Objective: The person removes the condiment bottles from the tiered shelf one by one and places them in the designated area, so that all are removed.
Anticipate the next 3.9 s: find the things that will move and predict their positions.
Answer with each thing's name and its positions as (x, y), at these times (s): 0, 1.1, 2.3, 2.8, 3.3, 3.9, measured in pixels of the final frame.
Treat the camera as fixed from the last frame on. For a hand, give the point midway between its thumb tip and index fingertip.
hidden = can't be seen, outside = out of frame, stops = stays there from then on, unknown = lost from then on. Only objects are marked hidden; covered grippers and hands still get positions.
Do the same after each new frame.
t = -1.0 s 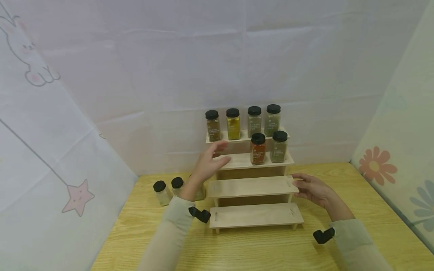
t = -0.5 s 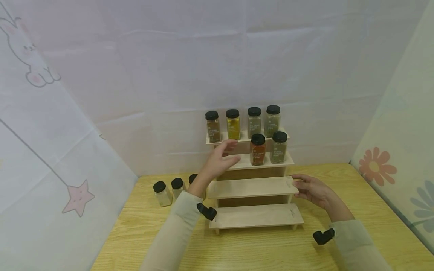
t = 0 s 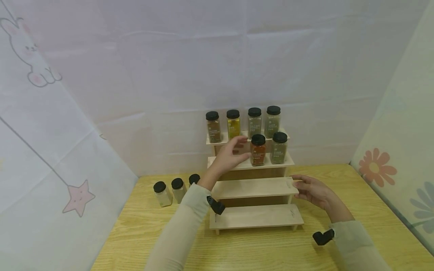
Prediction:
red spice jar with black lid: (258, 151) (258, 150) (234, 157) (220, 161) (209, 167) (197, 178)
left hand: (244, 146) (255, 143) (231, 150) (217, 155) (206, 162) (194, 173)

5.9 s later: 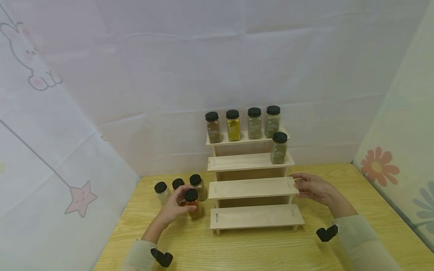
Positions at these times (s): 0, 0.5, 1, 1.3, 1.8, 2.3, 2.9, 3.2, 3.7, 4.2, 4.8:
left hand: (189, 197) (192, 199) (192, 199) (192, 197) (197, 181) (214, 169) (237, 159) (246, 152) (263, 145) (273, 140) (276, 141)

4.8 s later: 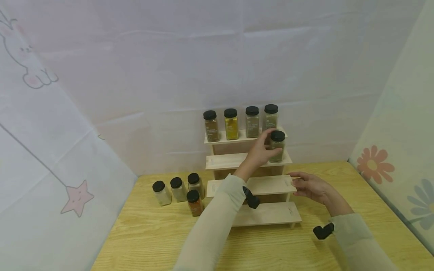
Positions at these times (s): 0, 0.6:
green spice jar with black lid: (277, 147) (268, 144)
left hand: (274, 139) (265, 137)

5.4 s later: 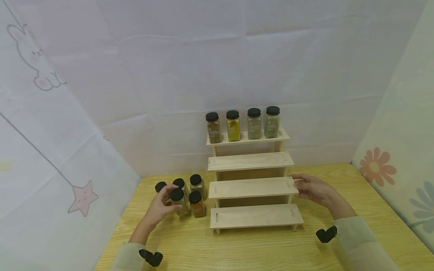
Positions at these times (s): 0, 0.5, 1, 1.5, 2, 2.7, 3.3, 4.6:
left hand: (174, 196) (175, 198) (176, 199) (176, 197) (178, 171) (194, 139) (202, 127) (208, 121)

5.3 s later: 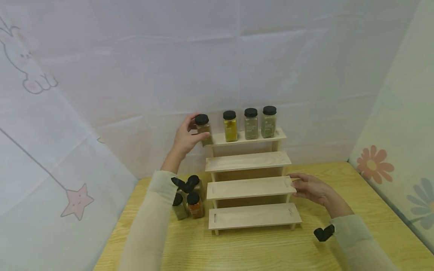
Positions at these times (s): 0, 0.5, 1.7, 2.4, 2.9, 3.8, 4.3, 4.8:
brown spice jar with black lid: (204, 130) (194, 138) (167, 158) (160, 174) (159, 182) (154, 195) (156, 202) (159, 207)
left hand: (199, 123) (191, 131) (163, 152) (156, 168) (155, 177) (151, 190) (153, 196) (156, 202)

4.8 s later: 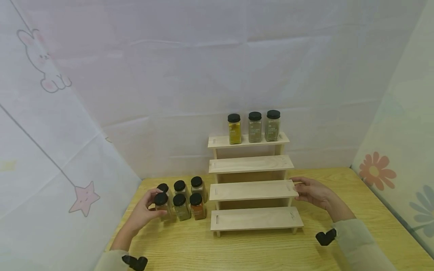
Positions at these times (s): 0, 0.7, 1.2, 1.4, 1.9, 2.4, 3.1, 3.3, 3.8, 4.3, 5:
left hand: (159, 202) (160, 205) (160, 205) (161, 206) (160, 205) (161, 186) (186, 157) (192, 150) (207, 138) (219, 130) (227, 122)

